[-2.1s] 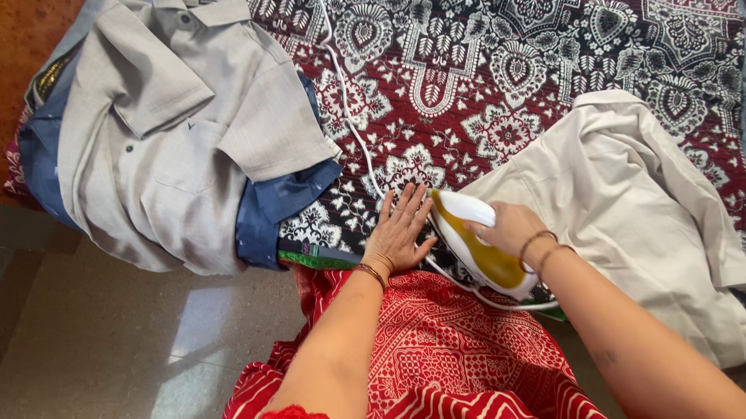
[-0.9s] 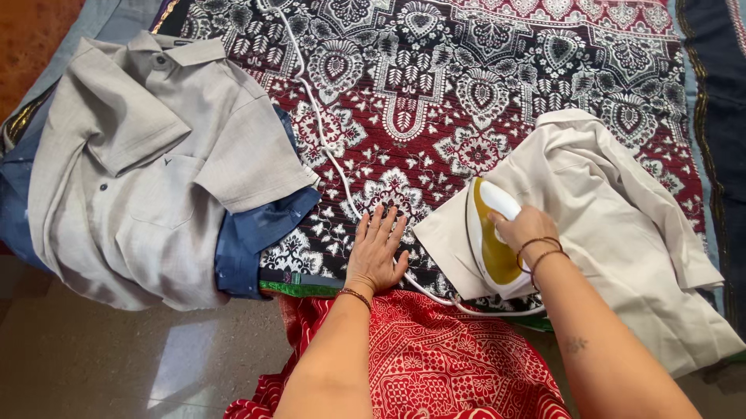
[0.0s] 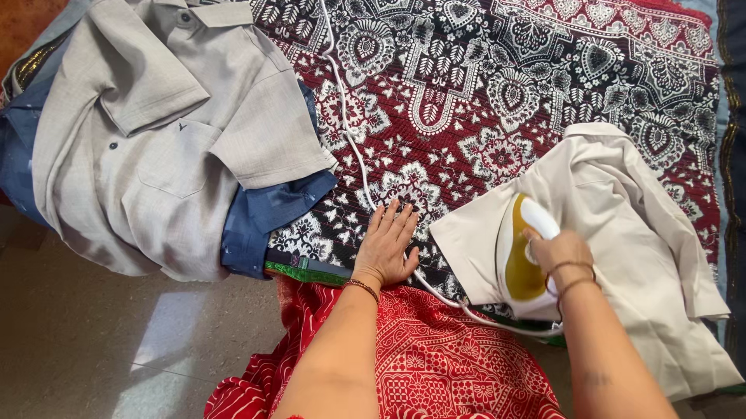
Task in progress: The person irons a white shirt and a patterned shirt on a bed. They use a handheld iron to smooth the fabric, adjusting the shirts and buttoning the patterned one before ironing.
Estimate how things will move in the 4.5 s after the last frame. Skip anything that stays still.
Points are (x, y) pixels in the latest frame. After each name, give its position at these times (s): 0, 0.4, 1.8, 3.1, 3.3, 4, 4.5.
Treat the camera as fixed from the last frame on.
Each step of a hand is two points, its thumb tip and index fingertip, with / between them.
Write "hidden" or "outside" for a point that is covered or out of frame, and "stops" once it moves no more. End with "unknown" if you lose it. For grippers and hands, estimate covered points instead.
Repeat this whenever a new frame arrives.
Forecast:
white and yellow electric iron: (528, 254) (530, 258) (491, 244) (454, 241) (419, 185) (412, 112) (436, 135)
left hand: (415, 246)/(413, 211) (416, 245)/(414, 209) (411, 244)/(410, 210) (419, 242)/(411, 202) (422, 242)/(401, 199) (418, 235)/(405, 196) (436, 237)/(420, 203)
right hand: (525, 233)/(549, 246) (524, 237)/(551, 247) (482, 231)/(507, 233) (443, 226)/(468, 221) (409, 171)/(436, 166) (429, 112)/(431, 129) (520, 354)/(534, 335)

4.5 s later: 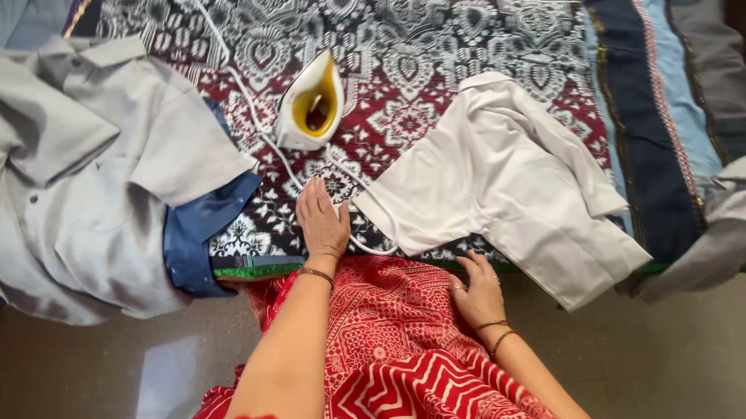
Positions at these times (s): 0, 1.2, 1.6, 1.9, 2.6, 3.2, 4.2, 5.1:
white short-sleeved shirt: (507, 186) (535, 229) (542, 303) (669, 316) (499, 329) outside outside (468, 137)
left hand: (351, 204)/(327, 179) (504, 305)/(494, 300) (470, 256)/(457, 279) (500, 258)/(509, 251) outside outside outside (377, 221)/(377, 215)
right hand: (452, 278)/(460, 258) (511, 271)/(492, 268) outside/(680, 365) outside outside/(581, 379) outside outside (586, 246)/(580, 248)

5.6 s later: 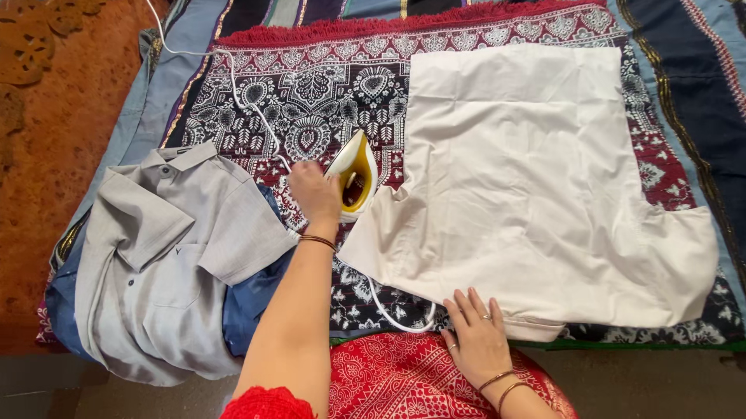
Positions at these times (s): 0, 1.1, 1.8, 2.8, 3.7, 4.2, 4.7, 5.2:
white and yellow electric iron: (353, 177) (343, 226) (453, 174) (531, 161) (572, 231) (583, 210) (608, 248) (529, 229)
left hand: (333, 179)/(314, 172) (338, 220)/(338, 222) (456, 164)/(447, 163) (537, 155)/(530, 156) (582, 223)/(572, 228) (594, 205)/(570, 184) (615, 241)/(593, 225) (534, 222)/(519, 212)
right hand: (446, 329)/(447, 297) (453, 291)/(450, 277) (568, 268)/(589, 249) (576, 272)/(596, 254) (600, 276)/(623, 261) (709, 307)/(661, 280) (728, 320)/(680, 292) (567, 254)/(594, 239)

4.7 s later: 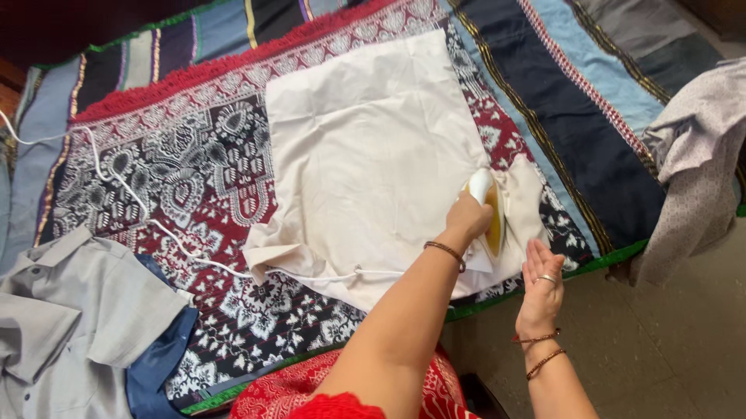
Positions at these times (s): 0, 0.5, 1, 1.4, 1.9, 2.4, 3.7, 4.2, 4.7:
white and yellow electric iron: (484, 213) (405, 220) (439, 112) (462, 161) (431, 201) (366, 127) (330, 233) (312, 188) (347, 158)
left hand: (484, 206)/(466, 196) (403, 214)/(391, 208) (436, 102)/(430, 101) (456, 149)/(445, 149) (428, 194)/(419, 186) (358, 119)/(350, 116) (324, 227)/(307, 230) (305, 171)/(300, 173) (341, 149)/(332, 151)
right hand: (565, 257)/(537, 239) (444, 233)/(465, 210) (446, 233)/(468, 208) (444, 234)/(465, 212) (447, 235)/(468, 213) (438, 241)/(460, 216) stops

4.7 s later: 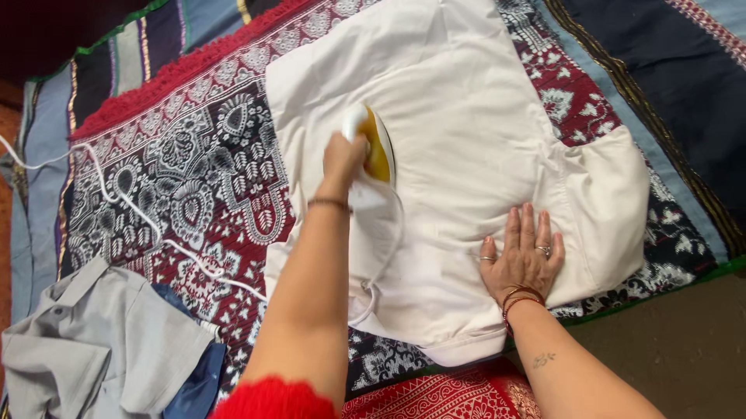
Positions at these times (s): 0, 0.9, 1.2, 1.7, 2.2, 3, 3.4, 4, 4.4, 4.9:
white and yellow electric iron: (369, 149) (428, 134) (446, 222) (510, 134) (474, 223) (432, 214) (428, 82) (498, 77) (488, 194) (495, 193)
left hand: (361, 141)/(351, 142) (421, 125)/(411, 126) (441, 218)/(425, 213) (504, 125)/(489, 121) (472, 218)/(455, 210) (427, 209)/(409, 207) (420, 79)/(413, 75) (491, 70)/(481, 67) (480, 183)/(470, 175) (510, 183)/(488, 170)
right hand: (489, 242)/(516, 209) (496, 243)/(524, 209) (500, 239)/(523, 207) (510, 238)/(529, 206) (505, 234)/(540, 206) (508, 233)/(531, 206) (501, 232)/(524, 200) (502, 233)/(527, 204) (507, 239)/(538, 212) (543, 314)/(571, 278)

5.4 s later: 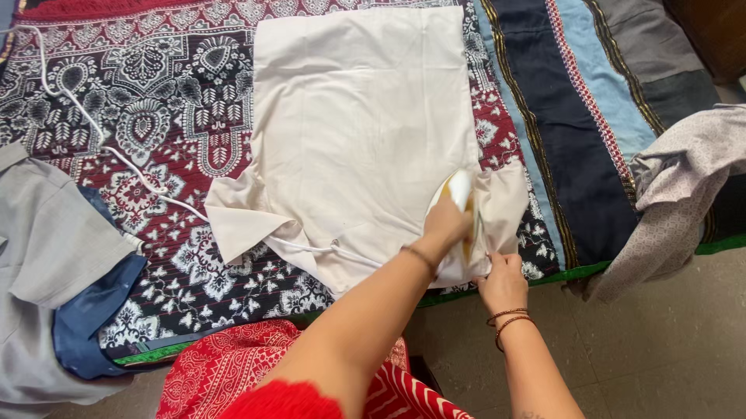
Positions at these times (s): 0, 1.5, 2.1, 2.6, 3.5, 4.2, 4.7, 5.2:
white and yellow electric iron: (458, 215) (296, 144) (281, 146) (302, 191) (307, 150) (365, 171) (380, 175) (405, 154)
left hand: (468, 212)/(451, 208) (292, 135)/(292, 135) (276, 132)/(276, 137) (298, 181)/(291, 179) (306, 141)/(303, 145) (361, 170)/(357, 168) (380, 172)/(374, 178) (402, 150)/(397, 147)
right hand: (476, 281)/(491, 255) (391, 254)/(405, 230) (390, 256)/(404, 233) stops

